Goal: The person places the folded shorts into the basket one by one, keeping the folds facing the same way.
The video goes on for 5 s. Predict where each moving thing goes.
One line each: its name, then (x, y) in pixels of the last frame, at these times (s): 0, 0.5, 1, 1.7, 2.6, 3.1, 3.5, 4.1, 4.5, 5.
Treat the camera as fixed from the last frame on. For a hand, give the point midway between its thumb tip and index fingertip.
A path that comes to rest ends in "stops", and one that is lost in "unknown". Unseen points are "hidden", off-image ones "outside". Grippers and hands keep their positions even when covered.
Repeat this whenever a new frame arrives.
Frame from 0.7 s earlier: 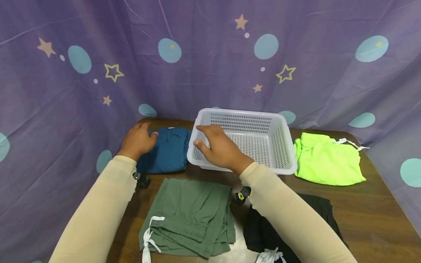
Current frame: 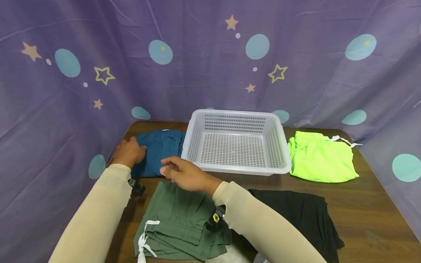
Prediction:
teal blue shorts: (159, 152) (159, 152) (158, 153) (156, 160) (155, 166) (149, 160) (150, 151) (171, 139) (188, 139) (210, 137)
left hand: (134, 143) (136, 146) (129, 151) (131, 158) (137, 159) (128, 150) (126, 141) (146, 133) (165, 132) (184, 130)
right hand: (156, 165) (168, 167) (167, 170) (169, 173) (170, 172) (161, 169) (160, 159) (182, 147) (199, 145) (220, 142)

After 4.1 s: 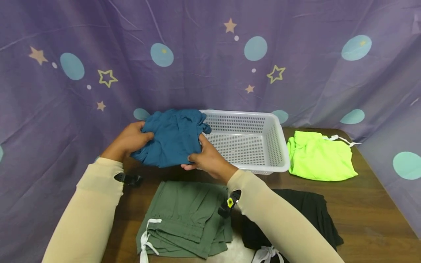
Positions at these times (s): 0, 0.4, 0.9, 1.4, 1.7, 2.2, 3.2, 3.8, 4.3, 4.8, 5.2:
teal blue shorts: (172, 137) (189, 137) (208, 135) (226, 134) (230, 135) (231, 140) (233, 146) (234, 147) (230, 147) stops
left hand: (148, 133) (167, 132) (185, 130) (203, 126) (206, 126) (207, 132) (209, 141) (212, 134) (229, 132) (257, 142) (279, 161)
right hand: (183, 146) (200, 145) (220, 142) (237, 139) (242, 139) (246, 145) (248, 150) (253, 142) (259, 133) (289, 132) (323, 137)

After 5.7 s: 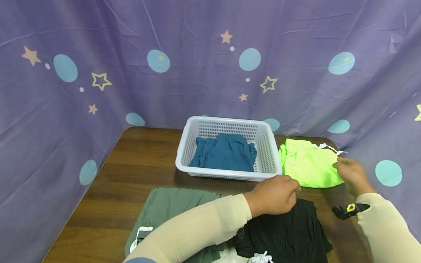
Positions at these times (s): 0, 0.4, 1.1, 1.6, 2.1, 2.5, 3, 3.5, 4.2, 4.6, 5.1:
neon yellow shorts: (310, 164) (310, 164) (308, 165) (309, 169) (312, 168) (312, 170) (314, 172) (318, 173) (335, 170) (350, 163) (338, 149)
left hand: (291, 191) (286, 193) (285, 186) (282, 184) (283, 179) (286, 181) (289, 190) (294, 191) (308, 178) (307, 171) (293, 150)
right hand: (330, 161) (323, 171) (319, 184) (323, 189) unknown

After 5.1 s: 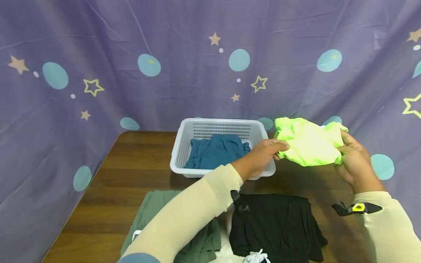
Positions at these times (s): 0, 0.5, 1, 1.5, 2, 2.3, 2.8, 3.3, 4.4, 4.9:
neon yellow shorts: (310, 142) (293, 132) (270, 128) (245, 129) (227, 130) (216, 126) (209, 126) (222, 140) (223, 150) (221, 151)
left hand: (284, 147) (264, 137) (241, 133) (215, 128) (196, 129) (186, 125) (180, 124) (199, 145) (195, 153) (178, 155)
right hand: (327, 136) (311, 125) (288, 122) (264, 122) (244, 123) (234, 119) (227, 120) (237, 135) (242, 145) (228, 157)

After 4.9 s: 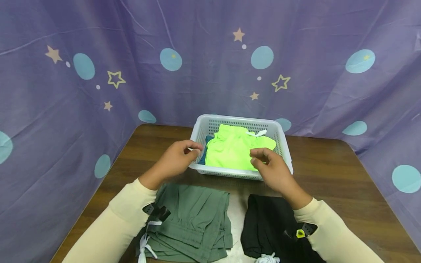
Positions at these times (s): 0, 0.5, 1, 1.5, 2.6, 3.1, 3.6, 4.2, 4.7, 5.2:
olive green shorts: (190, 222) (190, 222) (190, 222) (188, 214) (202, 205) (204, 208) (204, 207) (210, 199) (223, 176) (233, 158)
left hand: (197, 151) (174, 176) (158, 192) (160, 199) (180, 188) (182, 187) (182, 185) (182, 174) (191, 157) (200, 142)
right hand: (246, 156) (231, 190) (226, 205) (222, 209) (229, 194) (230, 194) (233, 192) (242, 182) (257, 163) (265, 148)

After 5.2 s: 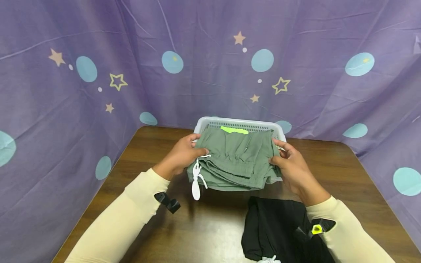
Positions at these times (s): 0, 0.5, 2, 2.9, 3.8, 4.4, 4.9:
olive green shorts: (235, 159) (239, 148) stops
black shorts: (281, 230) (281, 230) (281, 230) (281, 230) (288, 227) (276, 227) (258, 223)
left hand: (201, 143) (209, 134) (211, 135) (230, 192) (238, 223) (240, 223) (224, 213)
right hand: (266, 149) (268, 141) (262, 145) (307, 179) (319, 234) (300, 225) (280, 220)

